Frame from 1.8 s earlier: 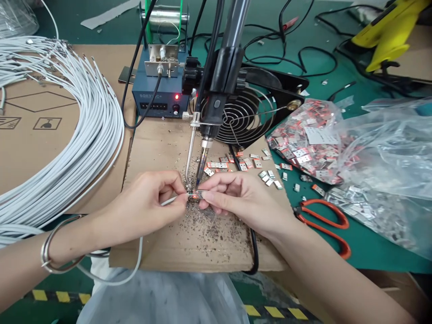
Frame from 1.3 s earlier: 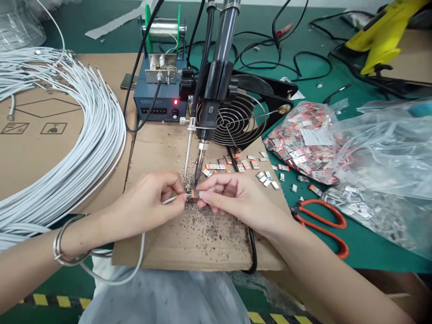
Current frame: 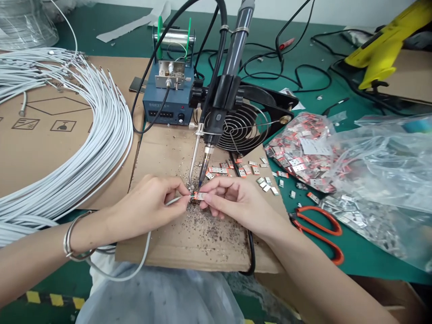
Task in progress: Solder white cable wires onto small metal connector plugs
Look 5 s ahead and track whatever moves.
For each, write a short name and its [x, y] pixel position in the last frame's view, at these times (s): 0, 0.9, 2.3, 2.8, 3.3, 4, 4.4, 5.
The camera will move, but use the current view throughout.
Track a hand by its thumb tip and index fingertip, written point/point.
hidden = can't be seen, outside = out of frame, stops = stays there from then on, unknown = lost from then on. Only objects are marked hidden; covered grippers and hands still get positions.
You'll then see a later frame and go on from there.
white cable with metal plug: [174, 201] [175, 200] [228, 310] hidden hidden hidden hidden hidden
white cable: hidden hidden hidden [81, 185] [222, 304] [195, 311] [196, 299] [184, 302]
left hand: [187, 200]/[186, 204] [187, 199]/[186, 204] outside/[219, 319] [93, 188]/[94, 184] unknown

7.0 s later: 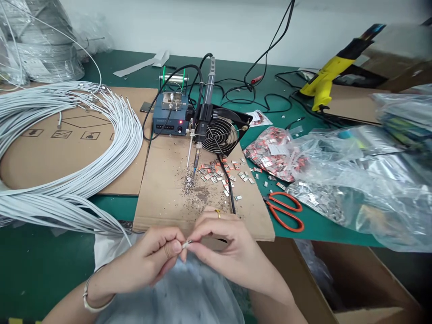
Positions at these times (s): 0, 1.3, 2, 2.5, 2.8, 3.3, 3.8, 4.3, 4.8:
white cable: [185, 245] [163, 233] [153, 224] [160, 206] [162, 203] stops
small metal and orange connector plug: hidden hidden [215, 172] [200, 182] [197, 178] stops
left hand: [183, 240]/[179, 259] [162, 235]/[163, 245] [179, 196]/[177, 203] [189, 181]/[187, 184] stops
right hand: [187, 243]/[188, 248] [239, 205]/[241, 209] [220, 171]/[221, 173] [196, 183]/[197, 182] [195, 177]/[195, 178] stops

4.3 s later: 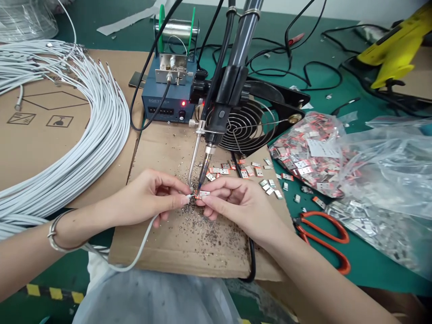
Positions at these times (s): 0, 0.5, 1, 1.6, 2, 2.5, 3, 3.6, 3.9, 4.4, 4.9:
white cable: [148, 231] [147, 231] [148, 230] [147, 230] [147, 230] [146, 231] [147, 230] [146, 233] [140, 235] [141, 237] [143, 237]

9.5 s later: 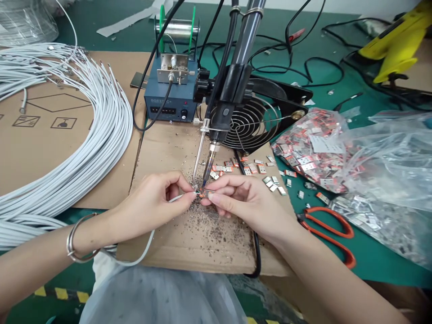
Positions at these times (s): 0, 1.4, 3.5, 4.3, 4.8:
white cable: [151, 238] [173, 234] [134, 283] stops
small metal and orange connector plug: [207, 193] [206, 198] [165, 230] [156, 228] [159, 227]
small dark cleaning pad: hidden hidden [270, 213] [212, 201] [209, 206]
left hand: [195, 196]/[188, 199] [200, 199]/[188, 202] [151, 252]/[140, 242] [136, 250]/[132, 241] [139, 247]/[135, 239]
right hand: [206, 198]/[205, 192] [203, 205]/[210, 201] [275, 215]/[283, 230] [213, 205]/[209, 197] [206, 203]/[205, 196]

